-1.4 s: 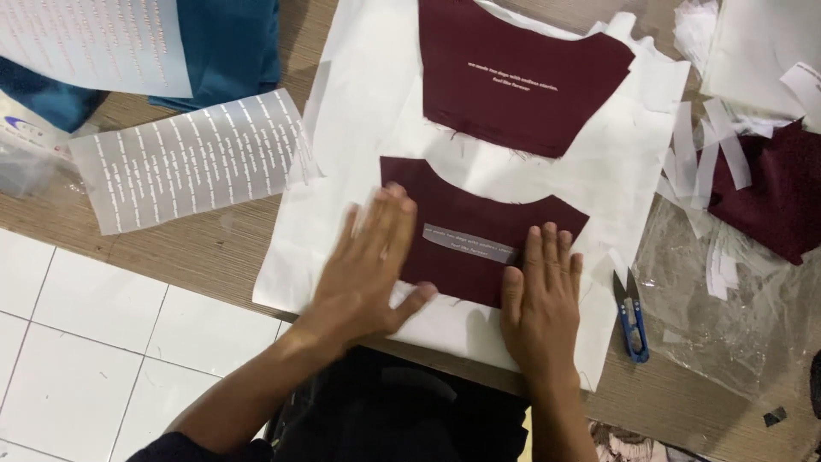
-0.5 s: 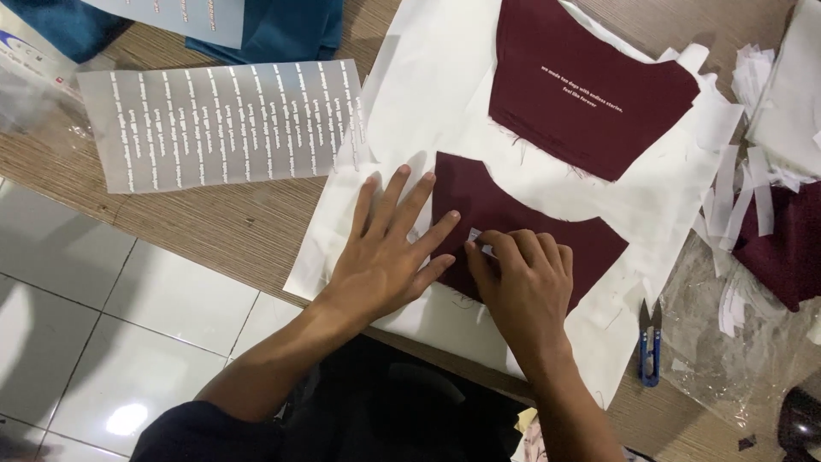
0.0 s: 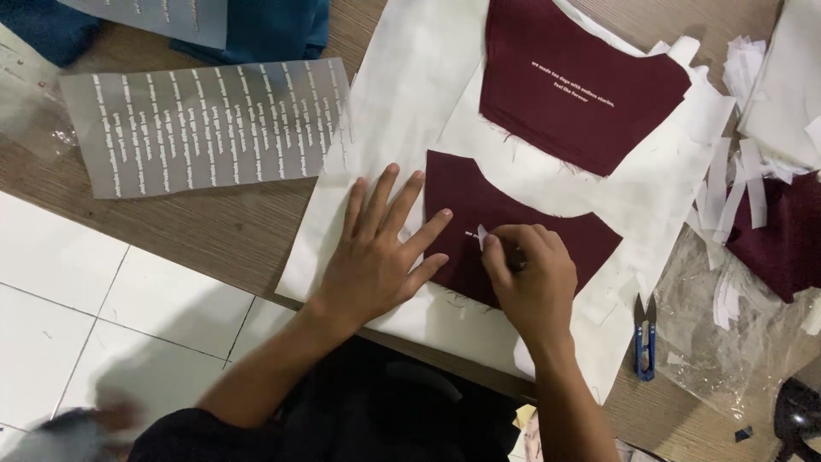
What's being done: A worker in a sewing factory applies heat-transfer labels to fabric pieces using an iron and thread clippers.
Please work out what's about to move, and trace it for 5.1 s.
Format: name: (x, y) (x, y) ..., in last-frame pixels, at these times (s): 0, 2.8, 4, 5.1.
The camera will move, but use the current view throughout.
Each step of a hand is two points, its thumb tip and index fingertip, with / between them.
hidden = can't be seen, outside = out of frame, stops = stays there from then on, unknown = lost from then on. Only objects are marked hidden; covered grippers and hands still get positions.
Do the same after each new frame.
translucent transfer film strip: (485, 239) (663, 364) stops
black and chrome electric iron: (798, 413) (814, 405) (521, 230) outside
left hand: (446, 257)/(449, 213) (436, 320)/(442, 265) (407, 312)/(391, 277) (193, 298)/(234, 276)
right hand: (491, 235)/(492, 238) outside/(811, 355) (544, 213)/(562, 257) outside

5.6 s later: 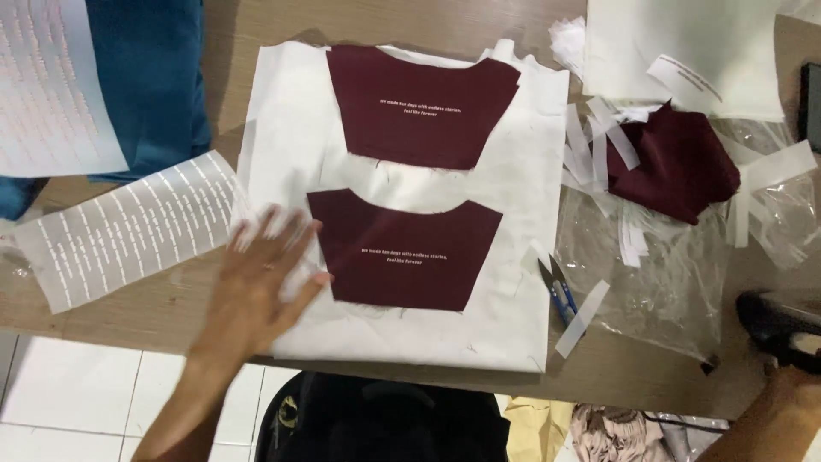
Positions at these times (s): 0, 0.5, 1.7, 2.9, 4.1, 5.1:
maroon fabric panel: (402, 255) (402, 255) (418, 109) stops
black and chrome electric iron: outside (794, 331) stops
maroon fabric panel: hidden hidden hidden (681, 156) (552, 217) (540, 245)
left hand: (322, 272)/(312, 226) (343, 244)/(338, 218) (344, 70)/(327, 7) (315, 265)/(317, 189) (505, 180)/(489, 173) (467, 214)/(474, 198)

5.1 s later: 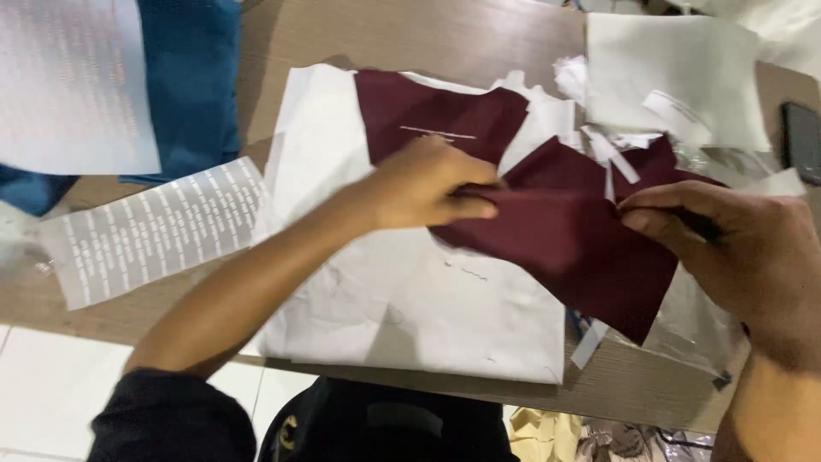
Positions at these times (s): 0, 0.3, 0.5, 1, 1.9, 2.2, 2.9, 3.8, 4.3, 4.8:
maroon fabric panel: (564, 244) (481, 189) (454, 212) (439, 253) (430, 270) stops
translucent transfer film strip: hidden hidden hidden hidden hidden hidden hidden hidden (587, 205) (429, 270)
left hand: (501, 209)/(507, 195) (401, 161)/(410, 160) (354, 208)/(391, 204) (384, 324)/(392, 266) (377, 346)/(384, 281) (375, 341)/(384, 281) (371, 332)/(376, 272) (384, 303)/(389, 255) (414, 279)/(415, 225) (411, 295)/(425, 251)
right hand: (629, 216)/(625, 197) (567, 203)/(565, 186) (533, 253)/(530, 239) (479, 302)/(484, 269) (479, 313)/(481, 292) (478, 312)/(481, 293) (496, 276)/(505, 243) (676, 243)/(691, 252) (635, 240)/(638, 238) (463, 288)/(470, 276)

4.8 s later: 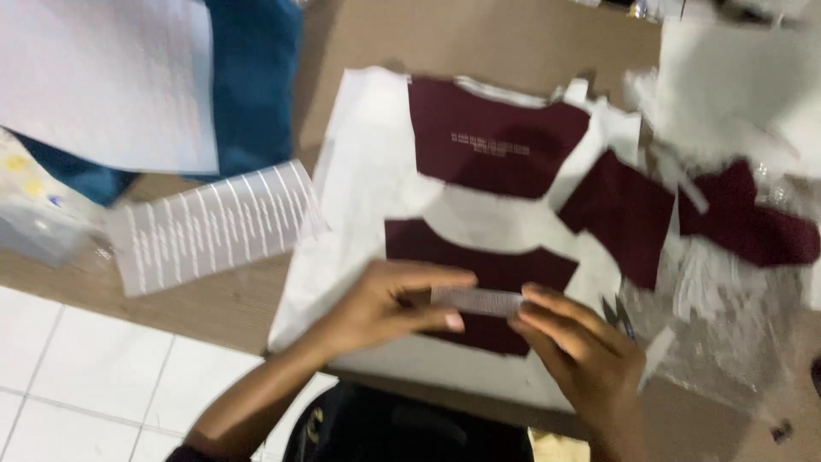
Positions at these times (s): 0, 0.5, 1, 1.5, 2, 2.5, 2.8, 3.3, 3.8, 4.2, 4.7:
translucent transfer film strip: (477, 302) (466, 290) (458, 294) (462, 289) (464, 288) stops
left hand: (458, 327)/(475, 283) (424, 296)/(432, 267) (403, 315)/(417, 291) (415, 324)/(425, 283) (421, 320)/(427, 278) (418, 320)/(426, 279) (422, 320)/(427, 279) stops
right hand: (511, 322)/(520, 311) (507, 314)/(505, 298) (495, 303)/(499, 289) (518, 296)/(526, 284) (492, 315)/(502, 300) (495, 318)/(503, 301) (496, 318)/(505, 302) stops

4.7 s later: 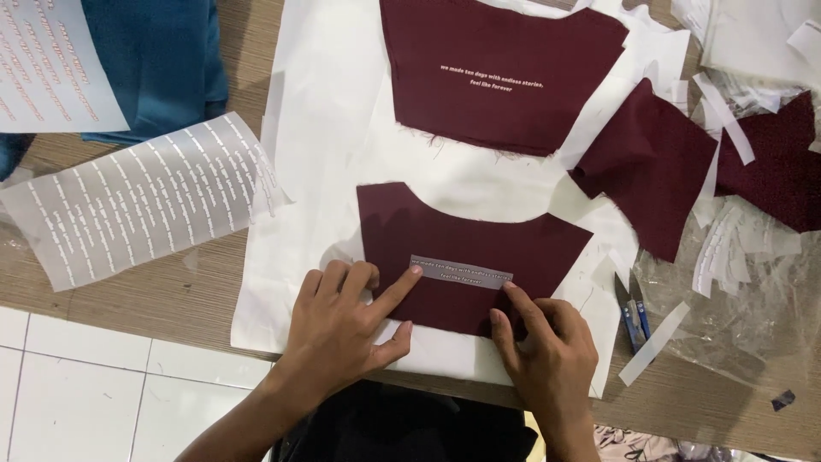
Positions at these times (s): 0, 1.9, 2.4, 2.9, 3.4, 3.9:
black and chrome electric iron: outside outside outside outside (458, 267) (454, 265)
left hand: (408, 317)/(415, 266) (260, 295)/(252, 297) (256, 291)/(255, 306) (238, 292)/(250, 310) (217, 297)/(228, 318) (212, 297)/(228, 321)
right hand: (498, 308)/(509, 286) (696, 386)/(693, 387) unknown

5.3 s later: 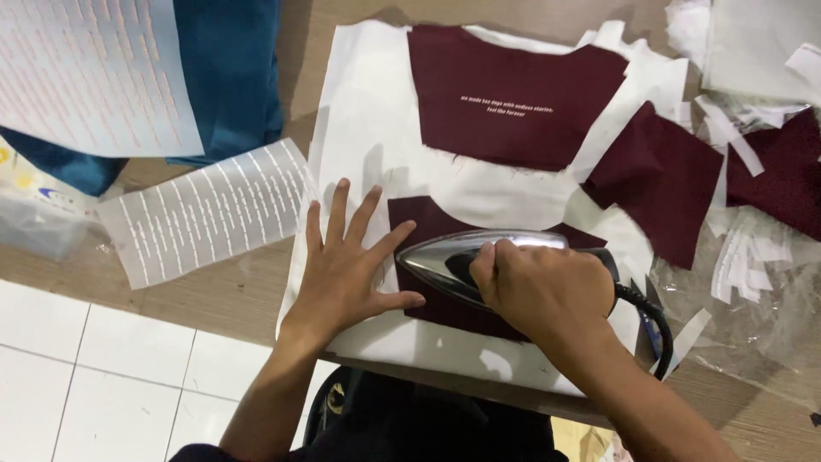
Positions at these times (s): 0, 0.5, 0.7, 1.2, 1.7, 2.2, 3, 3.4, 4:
black and chrome electric iron: (494, 267) (481, 267) (480, 268) (685, 284) outside outside outside stops
left hand: (424, 304)/(413, 222) (417, 304)/(408, 220) (416, 304)/(406, 221) (418, 306)/(406, 223) (427, 304)/(438, 251) (416, 288)/(428, 244) (398, 306)/(394, 283) (394, 302)/(388, 280) (398, 298)/(395, 281)
right hand: (494, 241)/(517, 283) (496, 241)/(522, 287) (495, 240)/(520, 286) (787, 298)/(760, 304) outside outside (433, 344)/(449, 265) (418, 336)/(434, 262) (471, 337)/(508, 272)

